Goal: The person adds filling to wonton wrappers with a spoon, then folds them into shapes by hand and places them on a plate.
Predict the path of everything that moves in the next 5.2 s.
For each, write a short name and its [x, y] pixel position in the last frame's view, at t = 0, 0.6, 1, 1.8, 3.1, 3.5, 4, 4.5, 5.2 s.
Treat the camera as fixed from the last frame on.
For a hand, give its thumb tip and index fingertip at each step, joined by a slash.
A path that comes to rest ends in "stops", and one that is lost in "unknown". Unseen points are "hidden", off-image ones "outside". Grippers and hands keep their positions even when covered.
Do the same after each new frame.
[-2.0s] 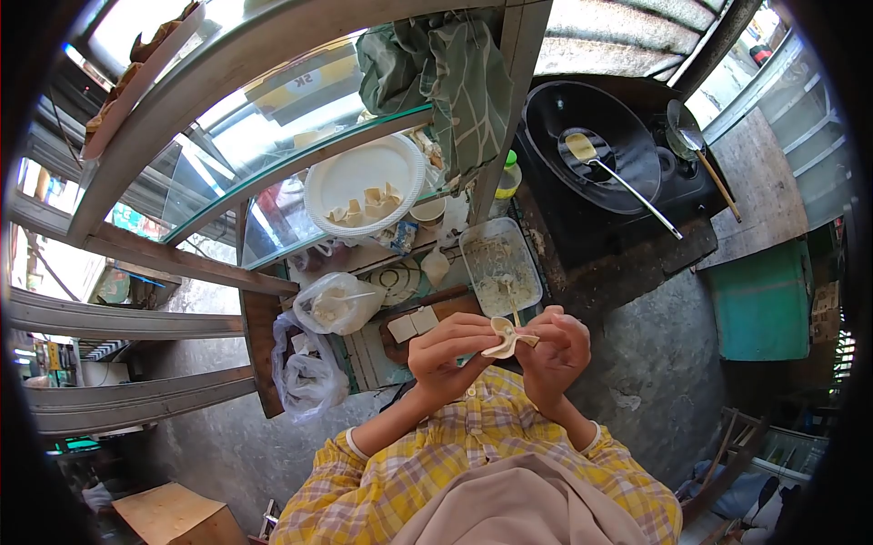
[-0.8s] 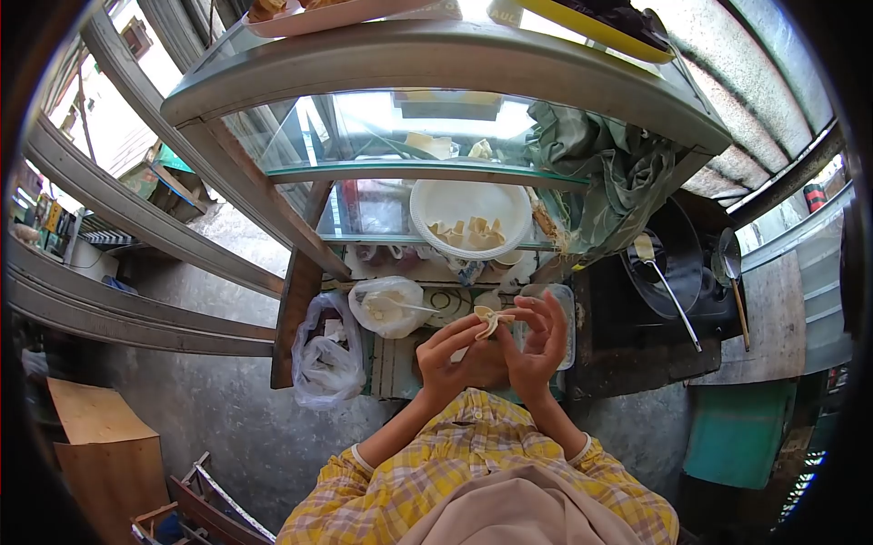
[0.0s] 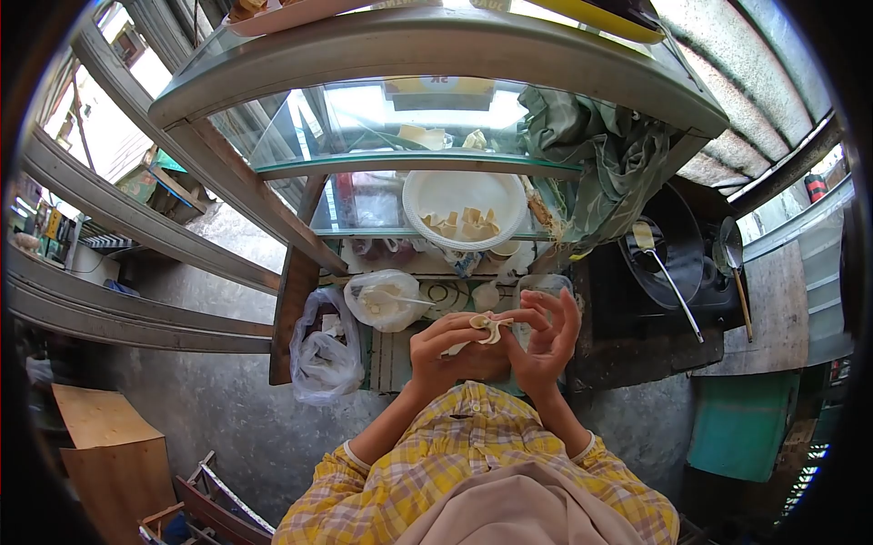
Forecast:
folded wonton: [487, 327] [491, 338] [492, 342] [466, 227] [455, 338] [452, 333] [470, 226] [496, 220] [496, 220]
left hand: [483, 347]/[483, 329] [485, 348]/[454, 314] [487, 349]/[458, 316] [405, 300]/[406, 282] [432, 335]/[443, 316] [429, 330]/[429, 300] [399, 308]/[392, 290] [422, 313]/[421, 300] [456, 359]/[454, 332]
right hand: [501, 330]/[562, 289] [506, 341]/[576, 293] [506, 343]/[578, 299] [467, 228]/[471, 191] [465, 371]/[451, 404] [459, 371]/[453, 393] [473, 231]/[474, 202] [509, 280]/[510, 257] [542, 368]/[554, 347]

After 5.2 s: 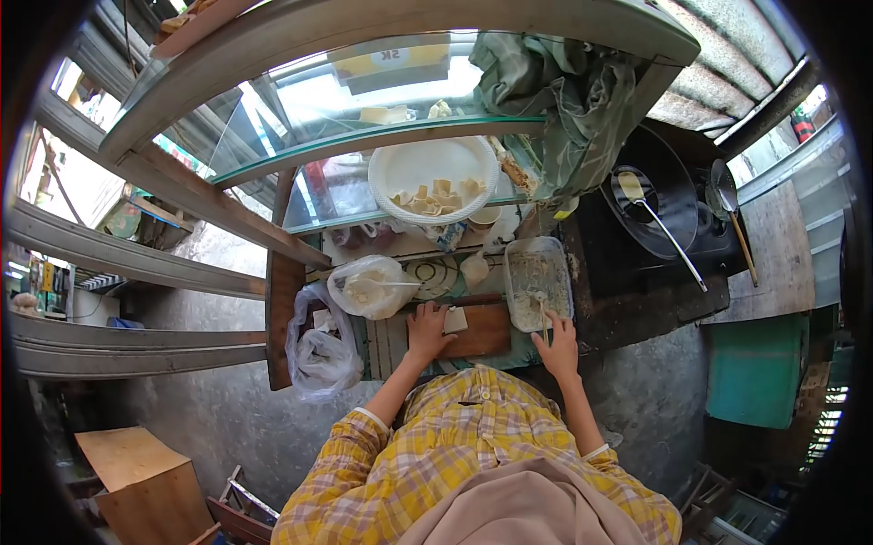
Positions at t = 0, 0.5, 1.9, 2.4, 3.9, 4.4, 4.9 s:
square wonton wrapper: hidden hidden hidden [502, 348] [546, 311] [554, 302] [553, 304]
long gold spoon: [544, 324] [554, 310] [565, 304] [571, 314] [612, 318] [605, 327] [608, 324]
left hand: [452, 337]/[446, 310] [451, 330]/[446, 317] [497, 350]/[520, 325] [500, 350]/[506, 334] [538, 300]/[548, 298] [538, 290]/[549, 292] [538, 293]/[549, 294]
right hand: [540, 335]/[550, 312] [551, 311]/[556, 305] [580, 294]/[569, 300] [601, 313]/[585, 313] [642, 310]/[622, 312] [614, 343]/[609, 334] [618, 347]/[613, 337]

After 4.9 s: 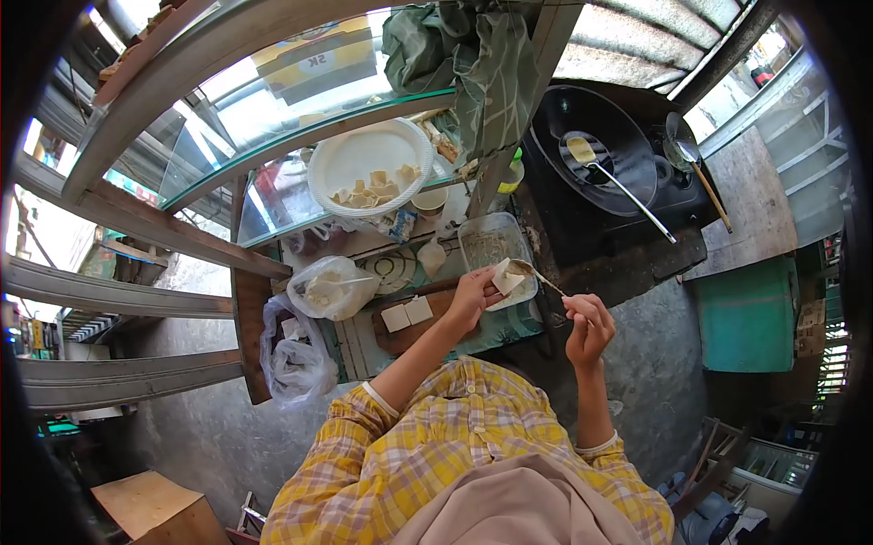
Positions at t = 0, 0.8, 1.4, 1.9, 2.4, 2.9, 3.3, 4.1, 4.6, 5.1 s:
long gold spoon: [548, 283] [542, 289] [542, 296] [540, 297] [564, 289] [571, 291] stops
right hand: [576, 309]/[569, 299] [572, 324]/[566, 310] [569, 327]/[563, 312] [565, 325]/[560, 312] [608, 305]/[589, 296] [619, 294]/[601, 296] [620, 296]/[602, 298] [627, 300]/[605, 297] stops

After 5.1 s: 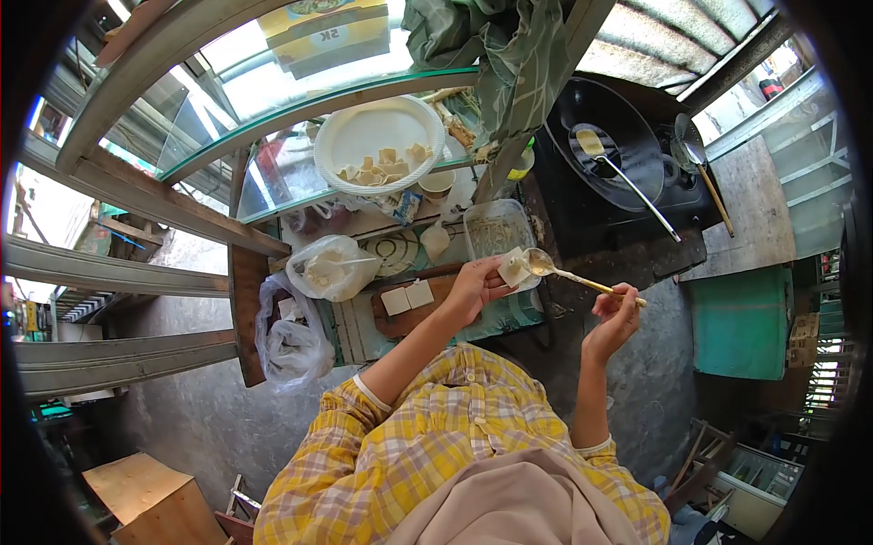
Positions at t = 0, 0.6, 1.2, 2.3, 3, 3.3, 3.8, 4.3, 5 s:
square wonton wrapper: [514, 267] [511, 267] [492, 267] [505, 277] [510, 250] [516, 248] [520, 251] [520, 256] [517, 274]
long gold spoon: [585, 282] [591, 285] [547, 263] [542, 283] stops
left hand: [496, 259]/[512, 258] [494, 259]/[508, 259] [475, 260]/[488, 257] [498, 264]/[510, 261] [501, 265]/[501, 246] [499, 263]/[501, 247] [508, 259]/[509, 246] [508, 263]/[504, 252] [512, 280]/[511, 269]
right hand: [637, 292]/[615, 290] [646, 303]/[622, 298] [578, 273]/[565, 272] [517, 284]/[508, 276] [521, 260]/[513, 253] [529, 260]/[520, 252] [528, 259]/[524, 250] [519, 266]/[526, 252] [519, 280]/[525, 268]

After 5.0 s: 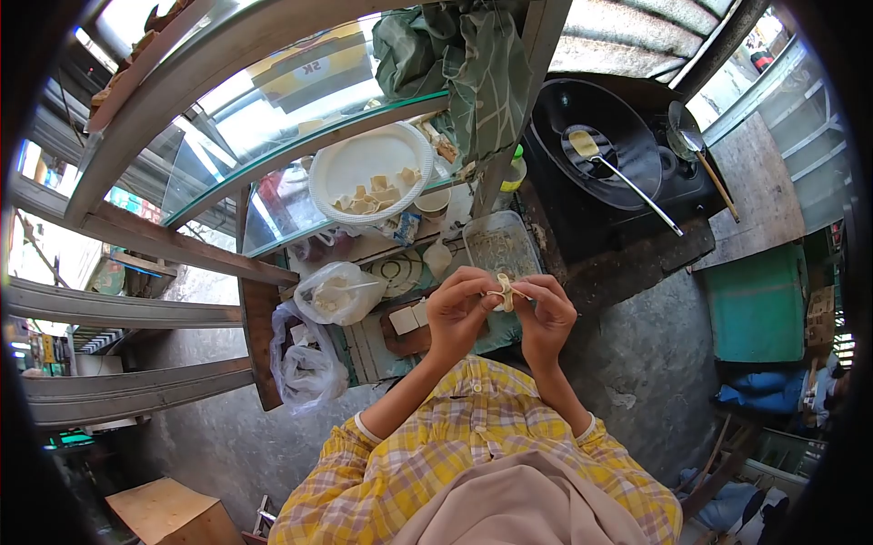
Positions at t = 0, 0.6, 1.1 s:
square wonton wrapper: [505, 292] [469, 282] [407, 277]
left hand: [499, 298]/[497, 287] [460, 291]/[459, 278] [403, 290]/[393, 276]
right hand: [508, 297]/[512, 285] [478, 286]/[477, 275] [418, 281]/[414, 272]

